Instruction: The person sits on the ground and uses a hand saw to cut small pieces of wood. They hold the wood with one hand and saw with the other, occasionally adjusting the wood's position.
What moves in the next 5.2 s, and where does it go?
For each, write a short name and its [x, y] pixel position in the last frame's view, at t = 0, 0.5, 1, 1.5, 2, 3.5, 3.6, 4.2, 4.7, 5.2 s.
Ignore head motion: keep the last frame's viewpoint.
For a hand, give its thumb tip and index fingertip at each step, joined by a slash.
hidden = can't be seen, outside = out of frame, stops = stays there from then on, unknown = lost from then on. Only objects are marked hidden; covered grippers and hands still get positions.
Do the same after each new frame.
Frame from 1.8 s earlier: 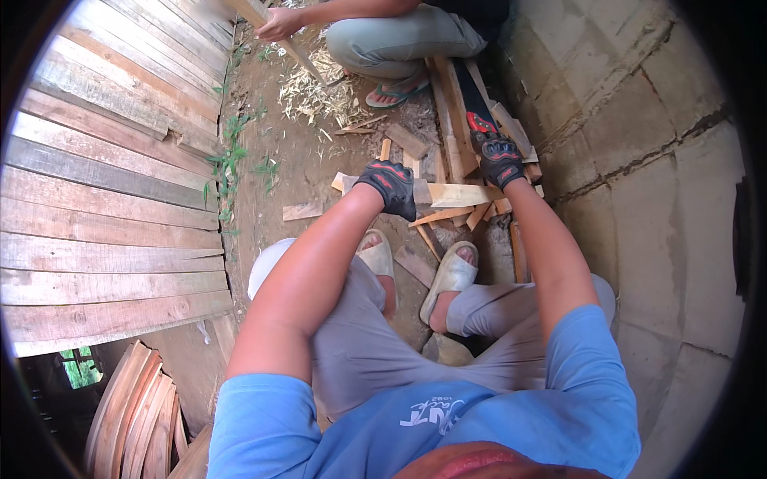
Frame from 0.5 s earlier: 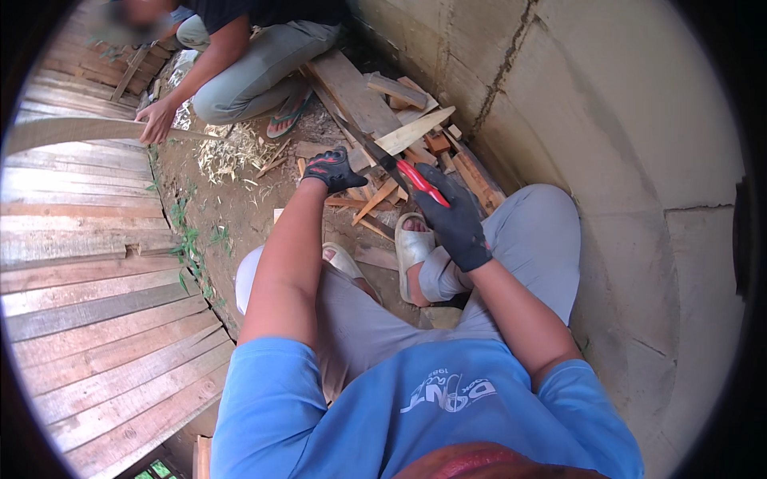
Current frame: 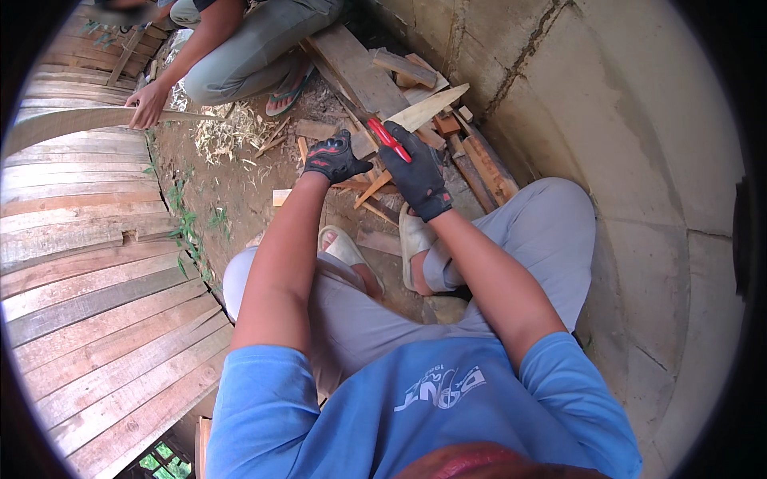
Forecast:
hand saw with red handle: [369, 120] [371, 126] [401, 178] [414, 161] [395, 120] [370, 137] [372, 137] [451, 236] [467, 182] [471, 168]
long tapered pale wood piece: [419, 113] [416, 112] [411, 128] [400, 118] [402, 108] [406, 108] [406, 107] [402, 113] [418, 145] [418, 145]
short grey-brown wood offcut: [350, 147] [350, 149] [347, 156] [331, 158] [337, 144] [346, 148] [347, 147] [346, 151] [350, 160] [290, 207]
left hand: [369, 166]/[345, 143] [372, 167]/[346, 141] [364, 175]/[338, 153] [353, 171]/[327, 152] [359, 159]/[334, 138] [368, 164]/[339, 144] [369, 165]/[341, 144] [368, 164]/[342, 141] [365, 166]/[351, 145] [321, 178]/[305, 169]
right hand: [383, 147]/[388, 125] [392, 150]/[390, 134] [428, 206]/[424, 187] [433, 211]/[436, 173] [407, 170]/[411, 139] [393, 165]/[390, 144] [397, 166]/[393, 146] [498, 294]/[496, 262] [489, 221]/[487, 192] [488, 208]/[490, 179]

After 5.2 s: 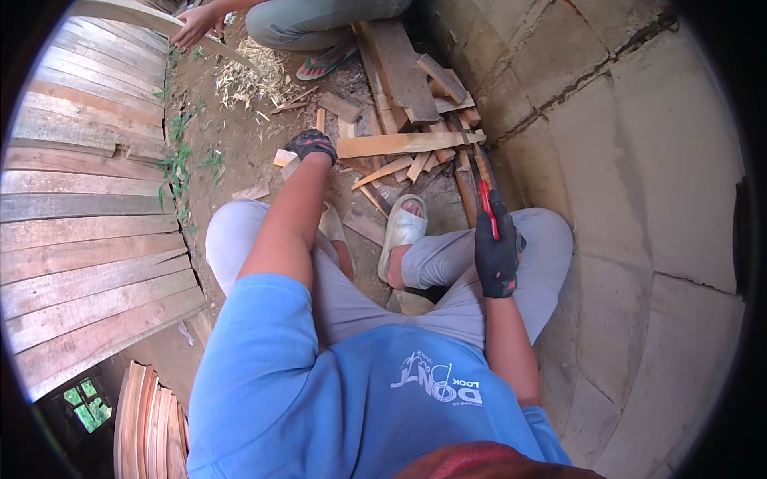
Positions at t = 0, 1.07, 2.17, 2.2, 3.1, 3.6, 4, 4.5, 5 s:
hand saw with red handle: [479, 177] [486, 169] [467, 223] [467, 224] [440, 217] [460, 267] [442, 213] [451, 237] [435, 147]
long tapered pale wood piece: [407, 143] [435, 178] [384, 151] [386, 154] [398, 188] [355, 299] [341, 177] [336, 128] [323, 120]
short grey-brown wood offcut: [295, 165] [313, 178] stops
left hand: [330, 150]/[317, 137] [394, 200]/[388, 178] [422, 155]/[411, 137] [423, 154]/[412, 136] [242, 211]/[207, 191] [331, 230]/[348, 178] [334, 156]/[333, 126] [347, 134]/[340, 124] [345, 124]/[340, 114]
right hand: [484, 215]/[493, 192] [482, 204]/[496, 184] [482, 202]/[459, 200] [483, 202]/[461, 200] [481, 206]/[468, 199] [459, 231]/[450, 235] [471, 219]/[462, 204] [478, 289]/[486, 259] [478, 208]/[487, 174]

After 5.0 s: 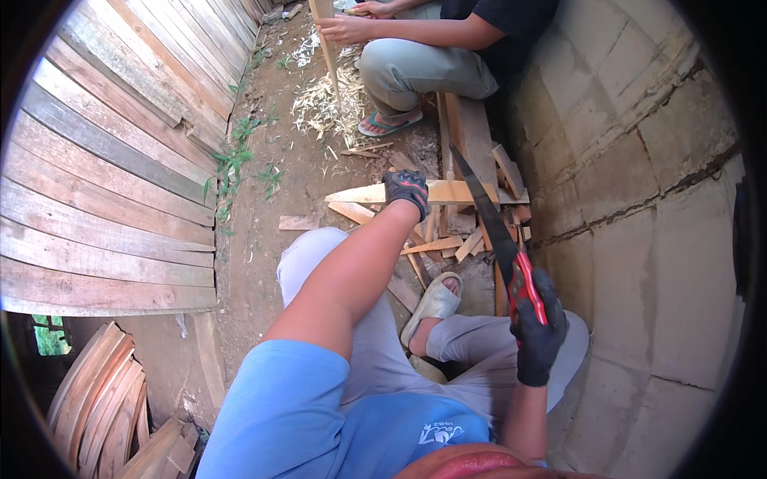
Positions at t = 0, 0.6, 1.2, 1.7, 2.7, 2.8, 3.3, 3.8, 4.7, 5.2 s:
hand saw with red handle: [503, 243] [465, 200] [457, 179] [455, 180] [462, 223] [460, 216] [449, 210] [458, 232] [452, 208] [462, 232]
long tapered pale wood piece: [417, 190] [417, 195] [421, 194] [421, 196] [420, 197] [420, 199] [426, 216] [436, 211] stops
left hand: [416, 192]/[413, 181] [410, 204]/[407, 188] [411, 198]/[410, 190] [414, 200]/[413, 190] [411, 197]/[409, 192] [411, 198]/[409, 194] [412, 222]/[411, 212] [426, 214]/[425, 208] [433, 217]/[431, 208] [435, 219]/[432, 209]
right hand: [525, 304]/[538, 275] [478, 234]/[488, 218] [462, 209]/[470, 194] [464, 213]/[471, 195] [475, 264]/[479, 243] [471, 252]/[475, 232] [458, 240]/[463, 223] [468, 274]/[476, 253] [462, 238]/[468, 222] [475, 273]/[482, 253]

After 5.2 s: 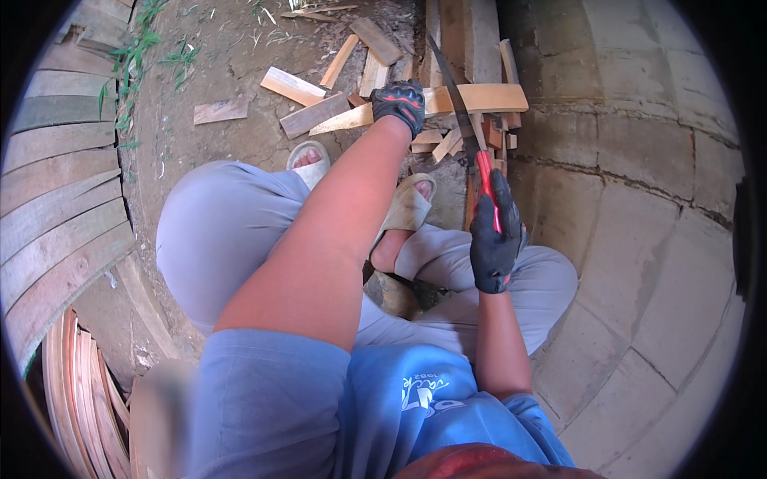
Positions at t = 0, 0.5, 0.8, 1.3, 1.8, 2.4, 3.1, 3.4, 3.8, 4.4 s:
hand saw with red handle: [472, 141] [457, 100] [468, 143] [471, 148] [454, 86] [466, 136] [478, 187] [463, 121] [461, 88] [481, 152]
right hand: [485, 200]/[495, 175] [467, 140]/[475, 116] [470, 194]/[481, 167] [470, 200]/[480, 173] [462, 124]/[468, 101] [477, 190]/[485, 165] [485, 249]/[494, 223] [476, 168]/[482, 144] [473, 125]/[479, 103] [498, 206]/[504, 182]

